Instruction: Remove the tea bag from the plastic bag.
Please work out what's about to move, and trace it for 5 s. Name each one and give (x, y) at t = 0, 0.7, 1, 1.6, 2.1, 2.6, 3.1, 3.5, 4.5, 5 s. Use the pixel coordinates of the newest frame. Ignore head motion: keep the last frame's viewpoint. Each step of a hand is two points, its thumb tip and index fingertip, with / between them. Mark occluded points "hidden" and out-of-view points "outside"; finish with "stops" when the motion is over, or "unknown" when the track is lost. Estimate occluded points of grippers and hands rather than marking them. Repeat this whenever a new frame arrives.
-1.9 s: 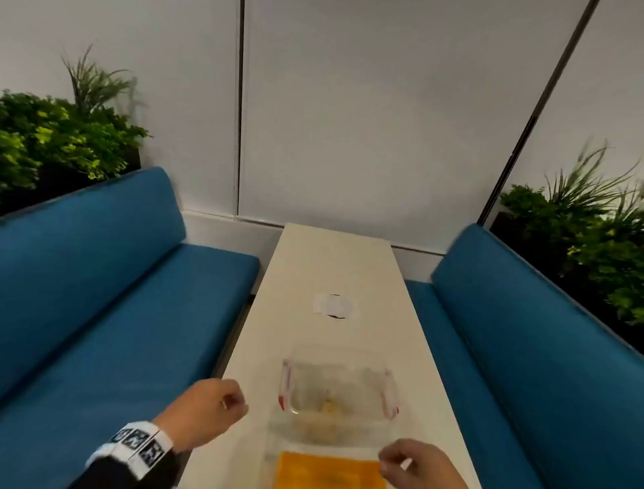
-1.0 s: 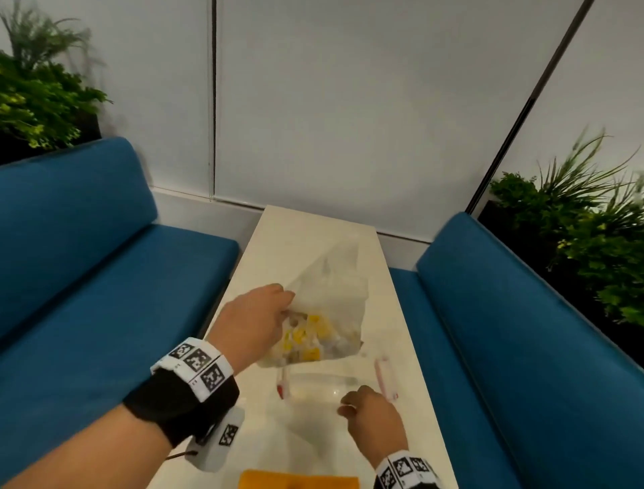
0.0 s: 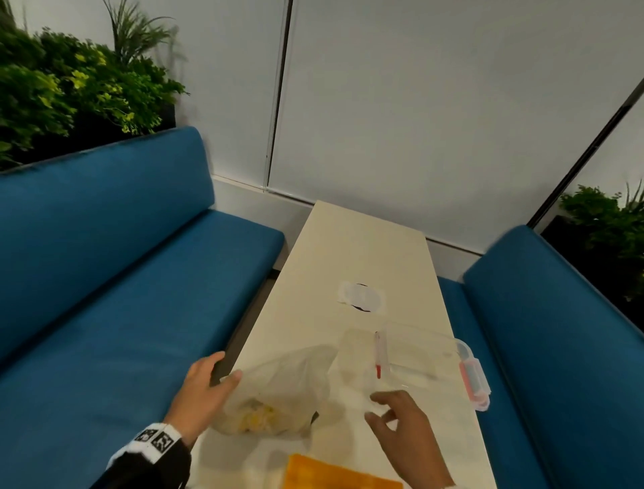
translucent plastic zip bag: (277, 396) (264, 379) (240, 412) (253, 396) (252, 399) (271, 340) (269, 413) (262, 423) (256, 414) (250, 391)
bunch of yellow-tagged tea bags: (258, 416) (254, 414) (245, 422) (241, 425) (239, 428) (251, 376) hidden hidden (251, 417) hidden
left hand: (240, 370)/(230, 352) (214, 338)/(220, 324) (222, 361)/(219, 349) (199, 366)/(198, 356) (224, 363)/(219, 356) (219, 302)/(235, 305) (238, 423)/(254, 412) (227, 400)/(248, 409) (245, 397)/(264, 380) (252, 424)/(274, 357)
right hand: (364, 417)/(366, 401) (342, 347)/(338, 343) (222, 358)/(222, 345) (350, 378)/(347, 383) (325, 376)/(322, 377) (354, 314)/(349, 312) (342, 441)/(341, 438) (330, 429)/(324, 421) (283, 385)/(285, 388) (296, 388)/(294, 397)

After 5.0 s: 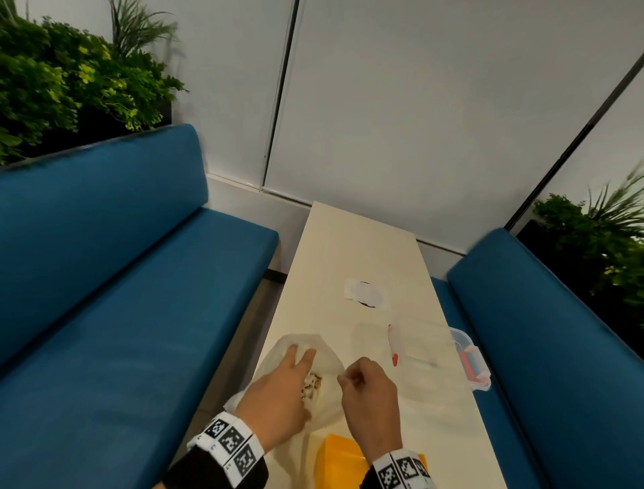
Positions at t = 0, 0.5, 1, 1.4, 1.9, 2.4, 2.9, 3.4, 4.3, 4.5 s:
translucent plastic zip bag: (312, 375) (304, 363) (319, 374) (321, 372) (324, 371) (327, 369) (303, 381) stops
bunch of yellow-tagged tea bags: hidden hidden hidden hidden hidden (327, 384) (313, 387) (310, 417) (290, 444) (288, 449)
left hand: (305, 406)/(319, 346) (310, 395)/(311, 384) (320, 390)/(318, 374) (323, 382)/(319, 381) (324, 382)/(321, 388) (326, 380)/(347, 365) (321, 368)/(322, 353) (314, 388)/(325, 375) (318, 420)/(321, 404) (316, 423)/(322, 408)
right hand: (342, 373)/(345, 380) (335, 385)/(341, 388) (349, 376)/(353, 380) (350, 372)/(355, 375) (353, 368)/(358, 371) (360, 368)/(365, 372) (351, 375)/(357, 364) (323, 411)/(314, 400) (306, 420)/(294, 401) (312, 418)/(312, 403)

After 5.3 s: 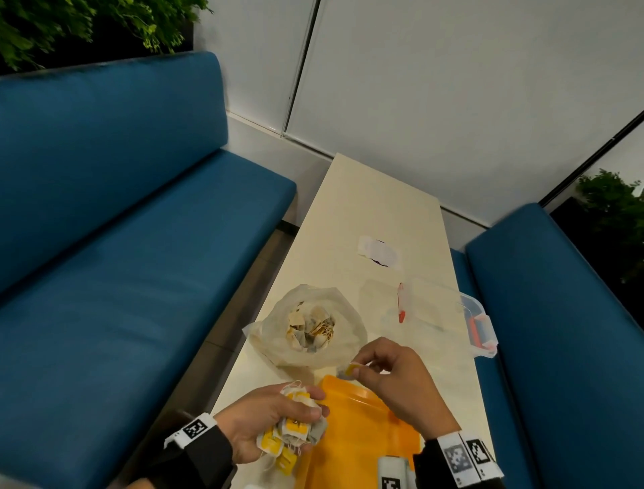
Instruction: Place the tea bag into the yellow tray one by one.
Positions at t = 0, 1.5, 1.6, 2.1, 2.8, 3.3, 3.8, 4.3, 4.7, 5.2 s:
bunch of yellow-tagged tea bags: (292, 427) (240, 484) (239, 486) (241, 460) (267, 417) (271, 421) (266, 422) (246, 397) (244, 405) (258, 436)
tea bag with yellow tag: (347, 371) (287, 404) stops
tea bag with yellow tag: hidden hidden hidden hidden (282, 410) (295, 404) (286, 419) (321, 431) (314, 442) (293, 420)
left hand: (320, 425)/(324, 404) outside/(285, 468) outside/(284, 468) (273, 441)/(280, 432) (288, 371)/(299, 384) (291, 377)/(302, 384) (290, 406)/(294, 385) (264, 376)/(264, 361) (261, 383)/(263, 368) (278, 422)/(281, 403)
right hand: (352, 370)/(355, 369) (285, 398)/(291, 402) (285, 395)/(294, 399) (295, 395)/(299, 393) (281, 411)/(291, 411) (299, 400)/(299, 397) (298, 414)/(301, 411) (323, 428)/(331, 433) (326, 439)/(328, 433) (294, 426)/(294, 426)

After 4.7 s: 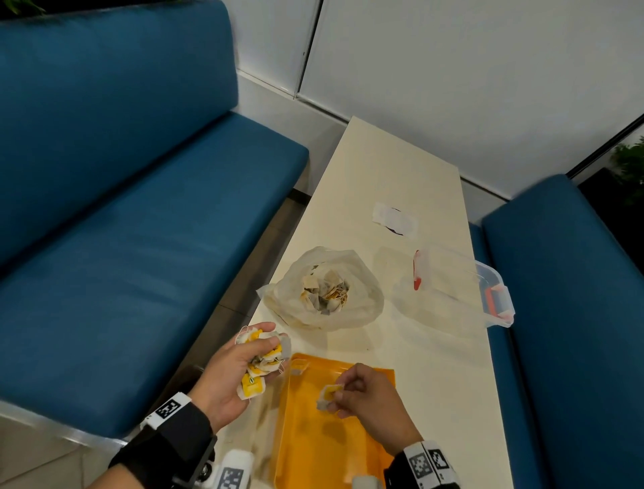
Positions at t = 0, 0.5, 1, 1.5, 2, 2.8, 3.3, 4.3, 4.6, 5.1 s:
bunch of yellow-tagged tea bags: (261, 360) (274, 389) (274, 389) (272, 384) (268, 382) (272, 382) (257, 382) (267, 383) (261, 386) (270, 371)
tea bag with yellow tag: (328, 397) (307, 376) (305, 372) hidden hidden hidden (302, 373) (302, 373) (302, 373) hidden
tea bag with yellow tag: hidden hidden hidden hidden (292, 372) (305, 373) (326, 386) (301, 388) (302, 386) hidden
left hand: (277, 340)/(278, 326) (293, 377)/(296, 360) (294, 378)/(296, 363) (290, 359)/(295, 355) (288, 357)/(299, 354) (299, 388)/(304, 364) (288, 373)/(285, 359) (295, 393)/(287, 372) (289, 367)/(287, 365) (283, 328)/(295, 347)
right hand: (339, 395)/(341, 390) (308, 382)/(308, 382) (299, 366)/(299, 369) (307, 364)/(309, 351) (290, 383)/(289, 358) (303, 369)/(313, 367) (332, 395)/(335, 387) (301, 375)/(307, 383) (305, 376)/(311, 382) (292, 361)/(290, 353)

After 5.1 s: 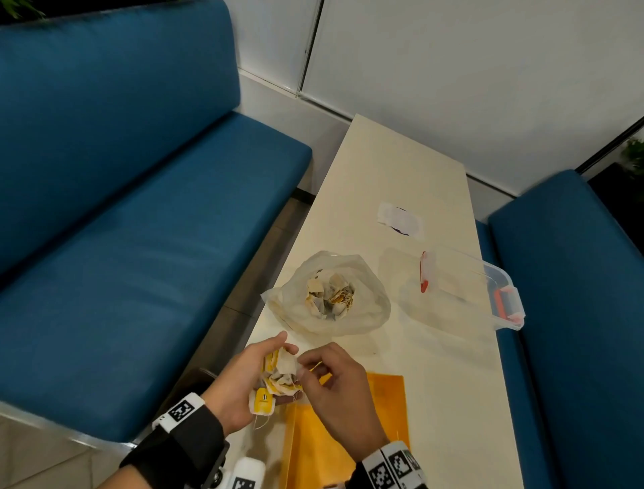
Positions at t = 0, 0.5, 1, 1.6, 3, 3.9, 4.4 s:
bunch of yellow-tagged tea bags: (276, 379) (280, 377) (283, 378) (285, 379) (288, 368) (274, 371) (278, 372)
tea bag with yellow tag: hidden (298, 352) (319, 346) (321, 367) (318, 350) (329, 369) (307, 406)
left hand: (288, 335)/(301, 354) (295, 337)/(312, 355) (306, 363)/(309, 347) (317, 356)/(327, 354) (320, 346)/(319, 356) (303, 343)/(306, 344) (300, 367)/(301, 348)
right hand: (298, 370)/(296, 362) (297, 354)/(295, 354) (332, 346)/(332, 347) (329, 362)/(331, 364) (335, 361)/(332, 355) (337, 364)/(342, 364) (309, 402)/(314, 397)

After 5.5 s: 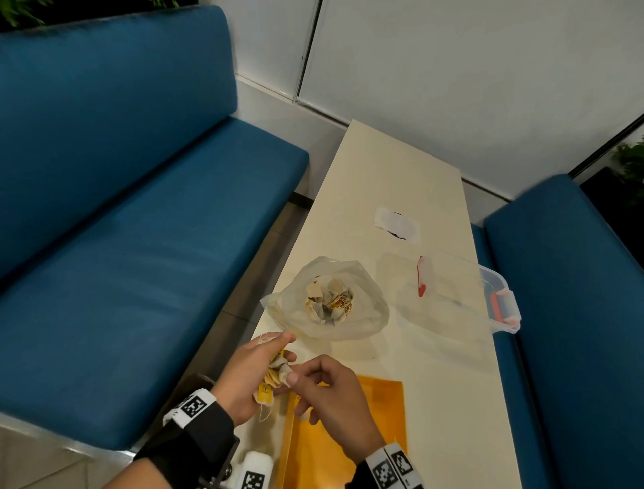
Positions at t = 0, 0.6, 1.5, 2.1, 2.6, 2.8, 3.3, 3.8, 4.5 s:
bunch of yellow-tagged tea bags: (270, 375) (270, 367) (291, 372) (285, 366) (282, 387) (282, 390) (280, 389) (267, 383) (266, 382)
tea bag with yellow tag: (287, 375) (295, 369) (321, 384) (328, 387) (307, 419) (306, 419) (303, 413) stops
tea bag with yellow tag: hidden hidden hidden hidden hidden hidden hidden (280, 380) (300, 370)
left hand: (292, 332)/(297, 337) (294, 346)/(294, 334) (320, 382)/(316, 377) (309, 363)/(312, 360) (302, 393)/(301, 364) (300, 393)/(301, 368) (302, 390)/(302, 374) (274, 336)/(294, 351) (297, 369)/(293, 352)
right hand: (289, 375)/(297, 378) (306, 369)/(305, 369) (329, 378)/(323, 364) (331, 388)/(332, 389) (307, 430)/(311, 424) (307, 430)/(313, 419) (306, 422)/(312, 410) (286, 398)/(282, 385) (308, 380)/(301, 358)

